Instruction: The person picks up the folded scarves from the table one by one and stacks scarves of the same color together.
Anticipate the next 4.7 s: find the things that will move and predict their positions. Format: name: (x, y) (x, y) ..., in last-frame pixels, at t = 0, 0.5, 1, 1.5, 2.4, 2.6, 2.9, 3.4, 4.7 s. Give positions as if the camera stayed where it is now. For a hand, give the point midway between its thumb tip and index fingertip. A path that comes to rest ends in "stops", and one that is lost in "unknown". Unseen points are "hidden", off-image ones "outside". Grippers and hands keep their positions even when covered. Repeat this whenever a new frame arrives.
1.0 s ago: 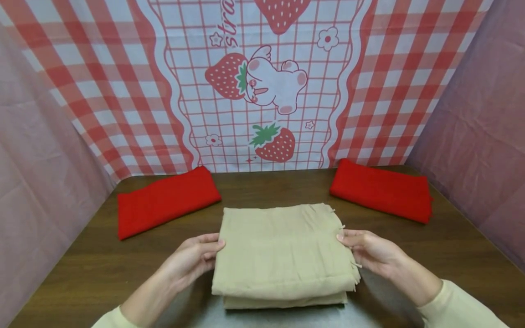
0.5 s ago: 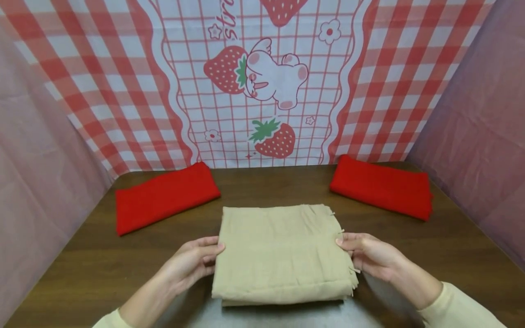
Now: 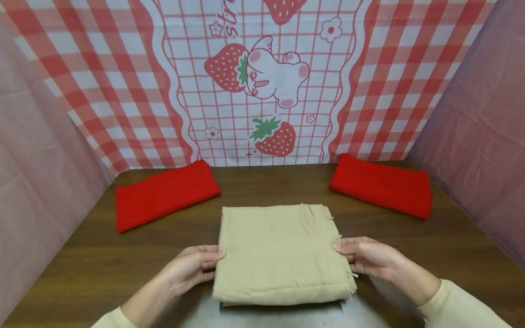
left hand: (230, 249) (232, 253) (234, 241) (238, 224) (234, 234) (233, 242) (232, 257) (229, 261) (223, 256)
right hand: (335, 246) (333, 249) (329, 239) (329, 226) (332, 230) (335, 235) (335, 242) (340, 239) (280, 247)

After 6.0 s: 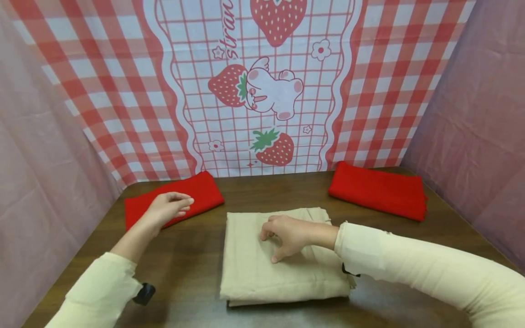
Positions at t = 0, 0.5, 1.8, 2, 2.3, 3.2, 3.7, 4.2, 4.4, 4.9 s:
folded beige fringed scarf: (282, 254) (282, 254) (284, 256) (286, 256) (289, 257) (316, 255) (330, 255) (344, 254) (352, 254) (366, 259)
folded beige fringed scarf: (285, 302) (285, 302) (287, 305) (289, 304) (291, 304) (320, 300) (335, 299) (351, 300) (360, 301) (376, 306)
left hand: (199, 198) (192, 190) (188, 210) stops
right hand: (274, 249) (274, 250) (278, 254) (280, 255) (282, 255) (308, 253) (321, 253) (334, 253) (340, 253) (354, 256)

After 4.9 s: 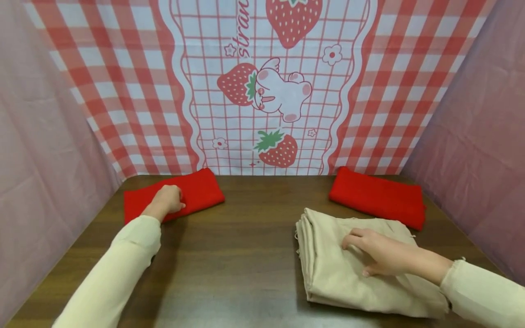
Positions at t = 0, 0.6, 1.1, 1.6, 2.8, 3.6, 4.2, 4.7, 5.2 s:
folded beige fringed scarf: (367, 264) (381, 269) (380, 269) (380, 269) (380, 269) (380, 269) (378, 269) (383, 271) (389, 272)
folded beige fringed scarf: (376, 312) (389, 316) (389, 318) (388, 316) (388, 316) (388, 316) (382, 317) (317, 277) (322, 280)
folded red scarf: (174, 199) (174, 199) (174, 199) (174, 199) (177, 200) (188, 202) (194, 205) (196, 205) (202, 206)
left hand: (188, 205) (188, 205) (188, 206) (190, 204) (190, 199) (201, 201) (206, 203) (208, 203) (214, 205)
right hand: (355, 261) (366, 264) (366, 265) (357, 262) (341, 237) (332, 239) (328, 255) (332, 260) (338, 264)

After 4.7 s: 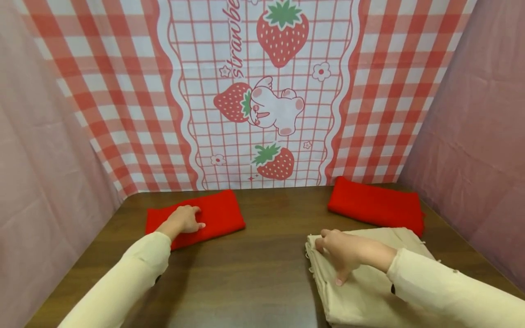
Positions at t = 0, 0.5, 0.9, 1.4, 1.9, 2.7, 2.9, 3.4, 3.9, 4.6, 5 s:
folded red scarf: (196, 220) (202, 220) (207, 221) (220, 223) (229, 223) (237, 223) (239, 223) (242, 221) (247, 219) stops
left hand: (208, 217) (214, 218) (220, 219) (232, 222) (240, 223) (247, 221) (249, 221) (253, 219) (258, 217) (254, 218) (239, 218)
right hand: (333, 269) (339, 272) (340, 269) (331, 249) (309, 230) (287, 206) (283, 202) (282, 202) (289, 201) stops

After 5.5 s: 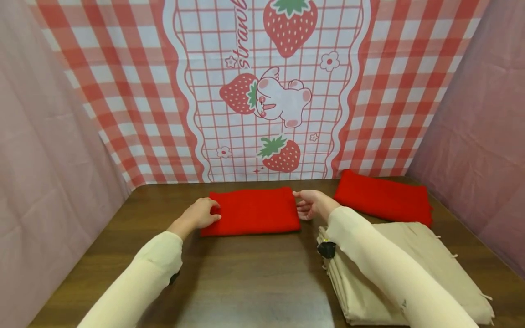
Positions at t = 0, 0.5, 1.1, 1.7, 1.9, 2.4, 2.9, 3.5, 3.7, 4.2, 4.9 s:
left hand: (226, 212) (216, 208) (214, 207) (218, 207) (221, 206) (230, 203) (240, 202) (228, 205) (224, 206) (223, 204) (218, 193)
right hand: (300, 199) (297, 199) (298, 199) (298, 200) (295, 200) (288, 200) (289, 200) (293, 201) (293, 202) (298, 200) (299, 189)

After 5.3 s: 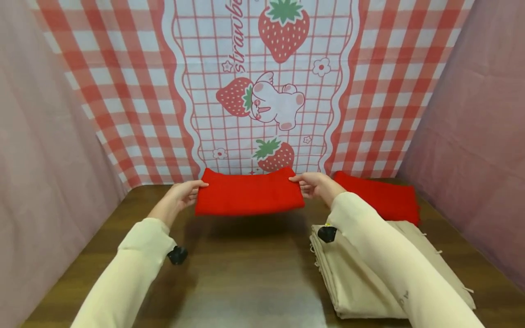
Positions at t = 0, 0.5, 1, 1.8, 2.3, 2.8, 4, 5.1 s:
folded red scarf: (249, 194) (247, 193) (247, 195) (245, 199) (244, 204) (244, 212) (246, 216) (248, 219)
left hand: (213, 184) (210, 182) (209, 182) (207, 187) (205, 192) (204, 197) (207, 200) (208, 203)
right hand: (294, 182) (293, 179) (294, 181) (293, 184) (292, 190) (292, 195) (294, 197) (295, 202)

